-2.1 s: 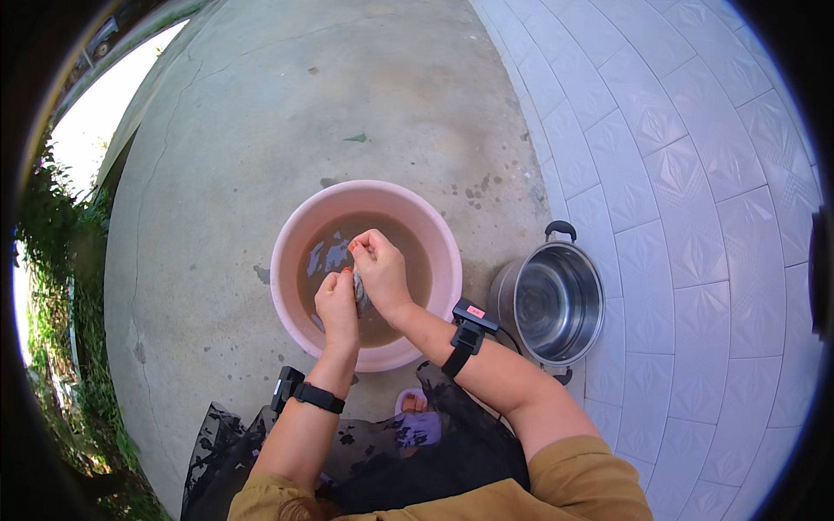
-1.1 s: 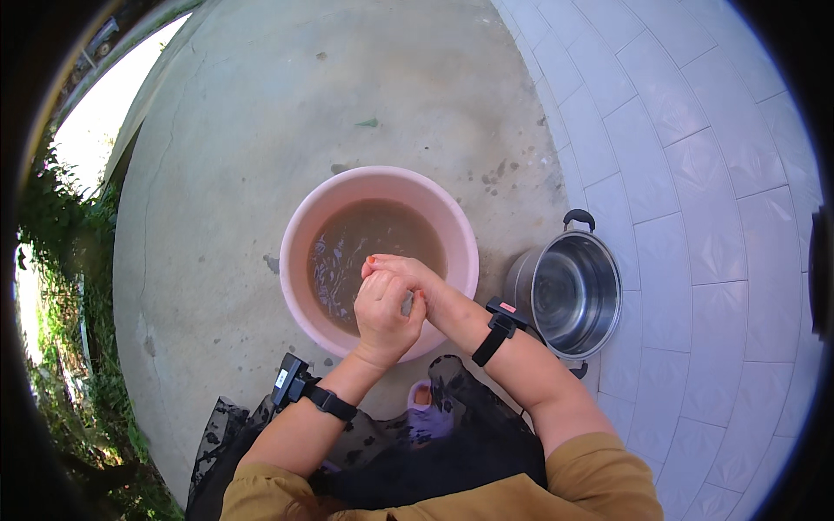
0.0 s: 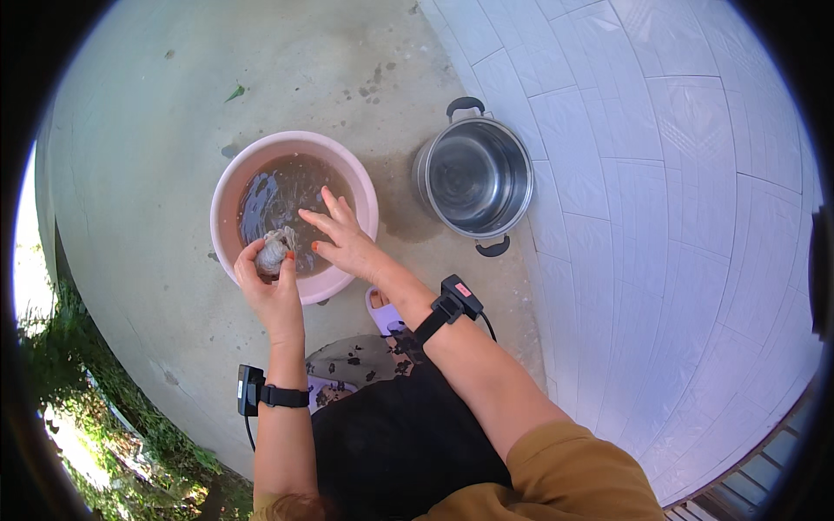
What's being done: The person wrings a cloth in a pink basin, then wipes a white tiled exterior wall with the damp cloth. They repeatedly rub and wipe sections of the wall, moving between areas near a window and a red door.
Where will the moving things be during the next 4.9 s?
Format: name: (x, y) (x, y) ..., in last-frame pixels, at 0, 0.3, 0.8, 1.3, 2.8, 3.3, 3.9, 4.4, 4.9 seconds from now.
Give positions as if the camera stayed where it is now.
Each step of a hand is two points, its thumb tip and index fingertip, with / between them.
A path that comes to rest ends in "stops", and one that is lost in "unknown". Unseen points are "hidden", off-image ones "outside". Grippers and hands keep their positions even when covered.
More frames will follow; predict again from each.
gray-beige cloth towel: (274, 250) (359, 348) (605, 479) (585, 519) outside outside outside outside outside
left hand: (288, 257)/(264, 243) (374, 358)/(325, 320) (600, 500)/(624, 478) (596, 514)/(593, 507) outside outside outside/(584, 520) outside outside/(600, 520)
right hand: (313, 249)/(302, 214) (414, 312)/(429, 270) (607, 478)/(597, 458) outside/(587, 519) outside outside outside outside outside

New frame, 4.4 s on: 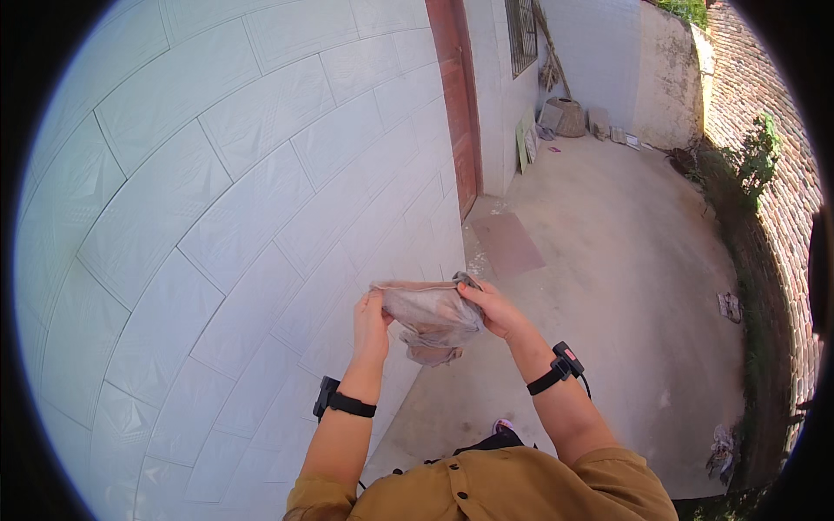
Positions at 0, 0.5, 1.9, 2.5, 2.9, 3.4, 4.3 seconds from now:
gray-beige cloth towel: (430, 318) (460, 276) (497, 302) (473, 229) (450, 181) (408, 123) (352, 179)
left hand: (387, 293)/(402, 291) (380, 257)/(397, 260) (442, 278)/(448, 286) (394, 218)/(383, 223) (358, 148)/(352, 140) (317, 91)/(318, 95) (319, 119)/(295, 75)
right hand: (458, 281)/(448, 280) (516, 237)/(505, 232) (521, 256)/(516, 259) (514, 172)/(505, 158) (498, 95)/(499, 94) (454, 37)/(455, 35) (353, 104)/(366, 62)

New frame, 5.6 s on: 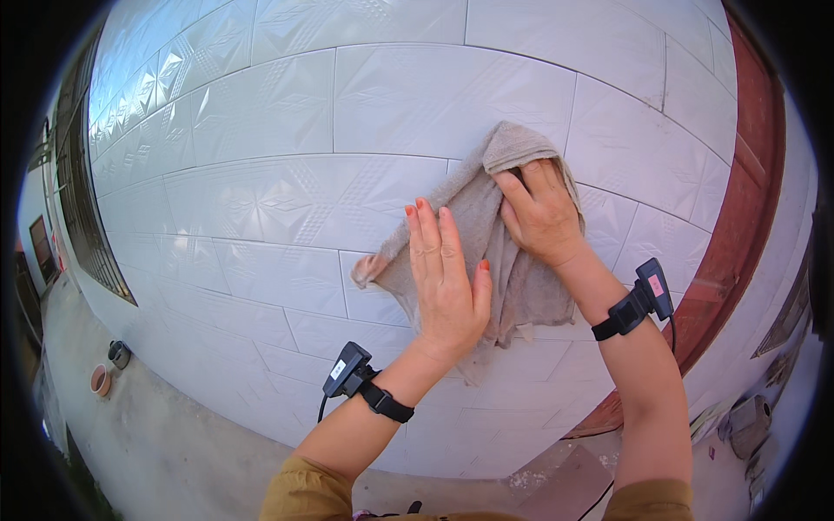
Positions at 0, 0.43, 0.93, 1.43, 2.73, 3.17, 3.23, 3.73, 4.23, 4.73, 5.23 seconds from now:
gray-beige cloth towel: (493, 247) (506, 253) (435, 210) (414, 95) (400, 67) (409, 79) (408, 89) (405, 107) (392, 98) (337, 36) (316, 50)
left hand: (479, 263)/(449, 206) (445, 266)/(434, 240) (370, 148)/(360, 123) (407, 81)/(383, 30) (392, 41)/outside (406, 60)/(393, 11) (404, 67)/(391, 17) (410, 82)/(395, 30) (393, 78)/(372, 26) (322, 11)/outside (304, 30)/outside
right hand: (511, 193)/(494, 164) (513, 197)/(494, 170) (478, 155)/(493, 103) outside outside outside outside outside (428, 15)/outside outside outside

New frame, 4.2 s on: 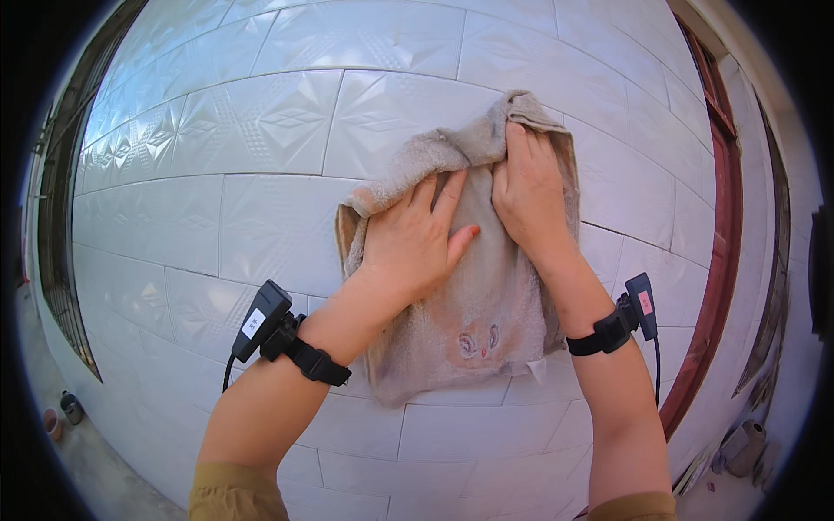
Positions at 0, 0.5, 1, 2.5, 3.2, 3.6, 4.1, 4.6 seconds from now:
gray-beige cloth towel: (463, 247) (394, 154) (372, 168) (354, 183) (368, 177) (360, 187) (398, 193) (383, 201)
left hand: (469, 227)/(455, 163) (391, 121)/(369, 72) (369, 141)/(349, 88) (344, 148)/(319, 106) (370, 133)/(343, 90) (364, 144)/(344, 93) (395, 144)/(378, 89) (381, 151)/(348, 96)
right hand: (502, 156)/(506, 128) (408, 38)/(415, 18) (386, 54)/(399, 32) (355, 85)/(382, 44) (386, 67)/(414, 35) (396, 81)/(432, 48) (433, 60)/(470, 41) (396, 51)/(428, 22)

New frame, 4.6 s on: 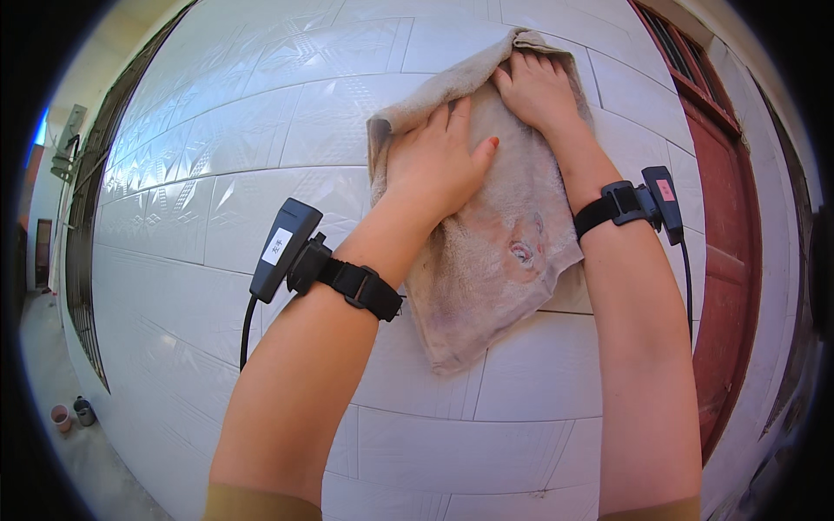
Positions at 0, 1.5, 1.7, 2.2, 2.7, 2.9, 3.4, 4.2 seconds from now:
gray-beige cloth towel: (482, 198) (462, 173) (464, 187) (477, 319) (479, 172) (477, 118) (479, 156) (476, 352)
right hand: (489, 68)/(510, 47) (468, 93)/(495, 60) (470, 116)/(498, 83) (486, 297)/(507, 255) (501, 128)/(521, 97) (497, 68)/(514, 44) (508, 91)/(523, 57) (488, 345)/(501, 312)

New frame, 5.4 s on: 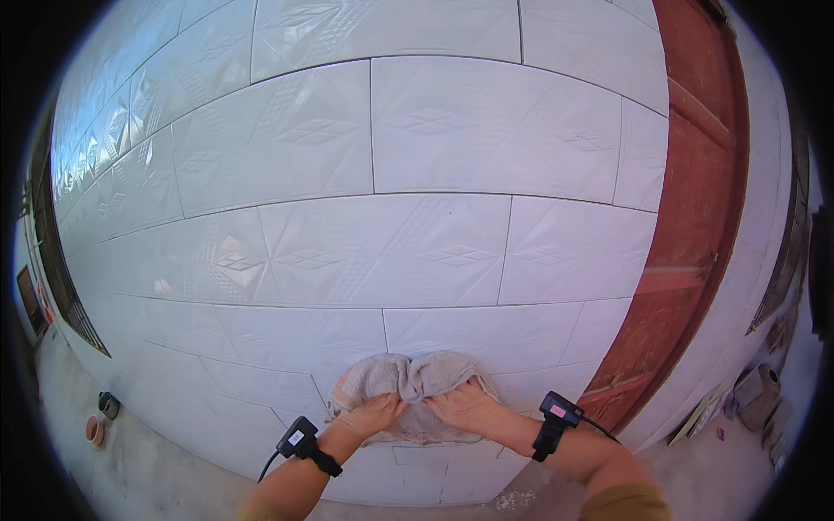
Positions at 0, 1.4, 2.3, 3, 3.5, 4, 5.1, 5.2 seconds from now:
gray-beige cloth towel: (413, 397) (487, 271) (459, 225) (465, 181) (511, 219) (536, 234) (472, 200) (466, 207)
left hand: (397, 402)/(403, 389) (476, 261)/(464, 212) (443, 216)/(417, 169) (429, 163)/(392, 126) (509, 223)/(493, 175) (540, 218)/(542, 171) (433, 189)/(410, 157) (430, 191)/(407, 160)
right hand: (428, 396)/(423, 375) (529, 210)/(581, 175) (453, 158)/(474, 112) (459, 128)/(462, 90) (539, 157)/(563, 126) (590, 161)/(614, 145) (469, 155)/(484, 104) (460, 160)/(471, 108)

